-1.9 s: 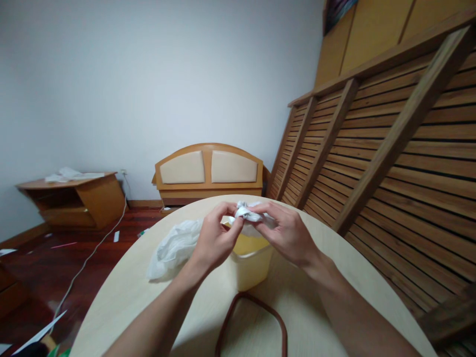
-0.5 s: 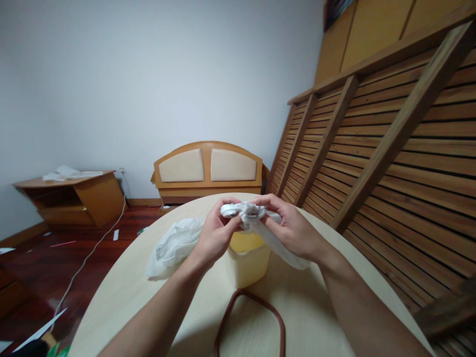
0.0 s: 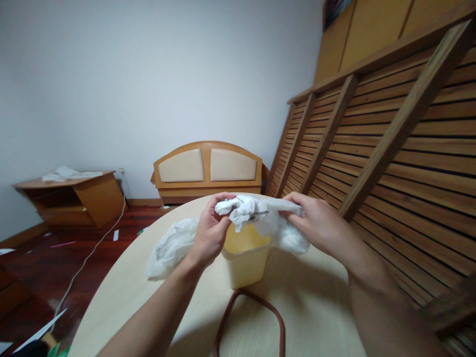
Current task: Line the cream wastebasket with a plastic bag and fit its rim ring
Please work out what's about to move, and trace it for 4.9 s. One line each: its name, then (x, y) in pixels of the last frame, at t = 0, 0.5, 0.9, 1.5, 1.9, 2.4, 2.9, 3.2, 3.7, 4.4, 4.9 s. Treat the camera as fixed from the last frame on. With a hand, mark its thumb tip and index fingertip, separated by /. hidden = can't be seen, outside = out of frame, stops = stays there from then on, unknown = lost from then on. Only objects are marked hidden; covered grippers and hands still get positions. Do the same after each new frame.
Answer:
white plastic bag: (262, 216) (249, 212) (247, 218) (244, 214) (244, 219) (245, 219) (247, 223) (250, 222) (259, 219) (267, 204) (243, 211)
left hand: (242, 209)/(234, 199) (229, 201)/(222, 186) (232, 206)/(219, 187) (230, 204)/(229, 211) (238, 208)/(243, 208) (235, 220)/(234, 215) (246, 229)/(240, 213) (245, 226)/(239, 201) (250, 229)/(248, 211) (248, 228)/(248, 224) (238, 207)/(238, 197)
right hand: (284, 212)/(278, 210) (265, 200)/(263, 196) (260, 226)/(255, 198) (264, 225)/(256, 192) (257, 220)/(254, 220) (260, 217)/(259, 212) (251, 229)/(250, 223) (253, 224)/(251, 219) (265, 194)/(265, 206) (295, 179)/(294, 166) (257, 210)/(264, 192)

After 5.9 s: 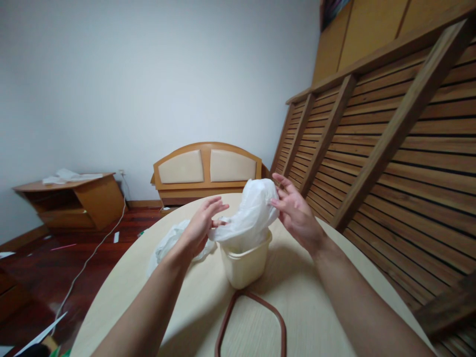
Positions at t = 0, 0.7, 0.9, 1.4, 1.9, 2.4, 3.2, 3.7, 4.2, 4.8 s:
white plastic bag: (248, 218) (265, 246) (267, 259) (292, 282) (264, 269) (244, 260) (243, 244) (243, 249) (239, 261) (248, 266)
left hand: (224, 200)/(222, 197) (221, 227)/(232, 239) (246, 261)/(247, 252) (277, 293)/(265, 261) (268, 242)/(265, 245) (227, 205)/(222, 206) (217, 221)/(212, 217) (213, 257)/(213, 256) (213, 270)/(211, 276) (242, 279)/(223, 236)
right hand: (270, 198)/(272, 178) (327, 215)/(289, 211) (309, 254)/(301, 246) (335, 258)/(331, 255) (273, 250)/(272, 231) (287, 225)/(294, 226) unknown

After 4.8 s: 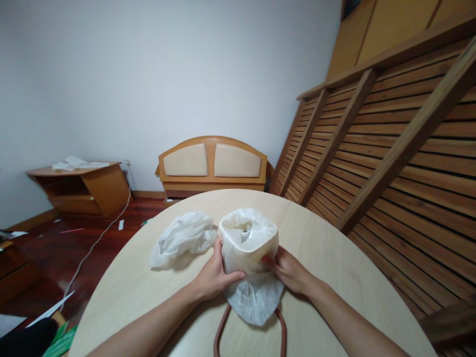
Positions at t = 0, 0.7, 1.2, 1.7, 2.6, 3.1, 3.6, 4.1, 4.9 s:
white plastic bag: (251, 262) (252, 268) (252, 272) (250, 270) (251, 269) (251, 268) (252, 270) (255, 270) (259, 270)
cream wastebasket: (249, 254) (249, 256) (249, 256) (252, 255) (252, 255) (252, 255) (252, 255) (252, 255) (259, 253)
left hand: (245, 275)/(227, 231) (250, 282)/(229, 230) (252, 276)/(224, 230) (237, 213)/(233, 201) (244, 207)/(236, 221) (239, 207)/(232, 213) (241, 211)/(234, 215) (230, 221)/(229, 222) (242, 220)/(250, 218)
right hand: (262, 256)/(255, 243) (258, 274)/(250, 255) (263, 272)/(251, 239) (264, 213)/(263, 222) (262, 211)/(264, 220) (256, 210)/(255, 216) (266, 219)/(264, 220) (259, 212)/(260, 218) (272, 208)/(266, 204)

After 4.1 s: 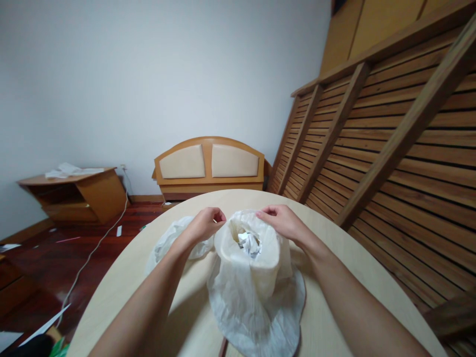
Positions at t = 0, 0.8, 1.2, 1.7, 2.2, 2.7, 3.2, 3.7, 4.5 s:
white plastic bag: (254, 277) (257, 276) (258, 275) (258, 275) (264, 278) (263, 275) (266, 274) (265, 274) (276, 282)
cream wastebasket: (251, 261) (256, 260) (256, 259) (258, 260) (268, 264) (264, 259) (267, 258) (264, 255) (274, 260)
left hand: (226, 225)/(225, 226) (238, 224)/(246, 221) (237, 220)/(245, 224) (238, 220)/(246, 223) (249, 216)/(257, 222) (241, 213)/(247, 220) (242, 237)/(245, 236) (229, 228)/(231, 231) (272, 287)/(238, 217)
right hand: (255, 214)/(257, 220) (269, 209)/(263, 205) (268, 212)/(272, 226) (261, 214)/(259, 211) (264, 200)/(262, 199) (273, 217)/(275, 211) (277, 210)/(274, 209) (277, 219)/(280, 221) (274, 213)/(255, 222)

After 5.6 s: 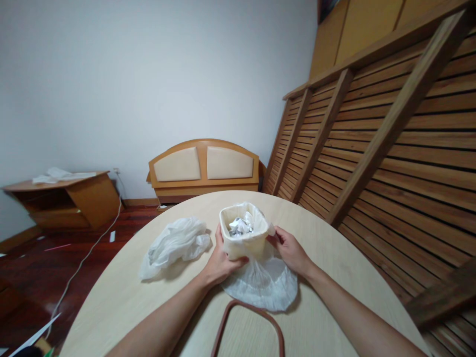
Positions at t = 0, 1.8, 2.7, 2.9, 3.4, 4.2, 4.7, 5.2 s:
white plastic bag: (254, 258) (259, 283) (262, 278) (262, 278) (262, 278) (262, 278) (262, 278) (264, 287)
cream wastebasket: (245, 236) (253, 256) (257, 252) (257, 252) (257, 252) (257, 252) (257, 252) (255, 256)
brown rim ring: (248, 336) (247, 223) (254, 225) (261, 233) (256, 235) (258, 240) (257, 242) (254, 238)
right hand: (265, 235)/(263, 238) (264, 207)/(268, 210) (271, 210)/(265, 212) (264, 208)/(265, 215) (256, 214)/(256, 216) (258, 217)/(257, 222) (250, 225)/(245, 213) (246, 265)/(237, 217)

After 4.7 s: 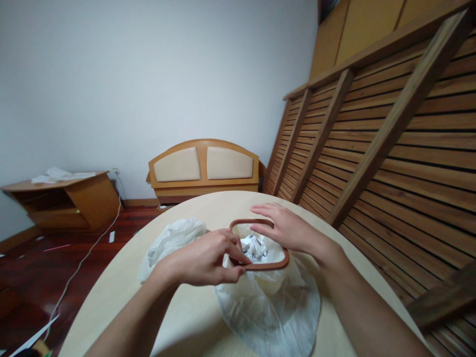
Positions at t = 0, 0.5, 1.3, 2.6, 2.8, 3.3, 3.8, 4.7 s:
white plastic bag: (266, 289) (266, 291) (207, 208) (191, 208) stops
cream wastebasket: (260, 259) (257, 259) (199, 206) (186, 206) stops
brown rim ring: (259, 244) (255, 240) (194, 191) (184, 192) stops
left hand: (245, 274)/(257, 274) (251, 268)/(252, 269) (202, 198)/(202, 197) (242, 251)/(239, 237) (245, 253)/(244, 238) (243, 251)/(243, 237) (243, 248)/(243, 234) (241, 245)/(240, 232)
right hand: (251, 226)/(247, 214) (248, 268)/(238, 218) (255, 252)/(249, 234) (257, 243)/(260, 232) (252, 248)/(250, 236) (249, 246)/(249, 233) stops

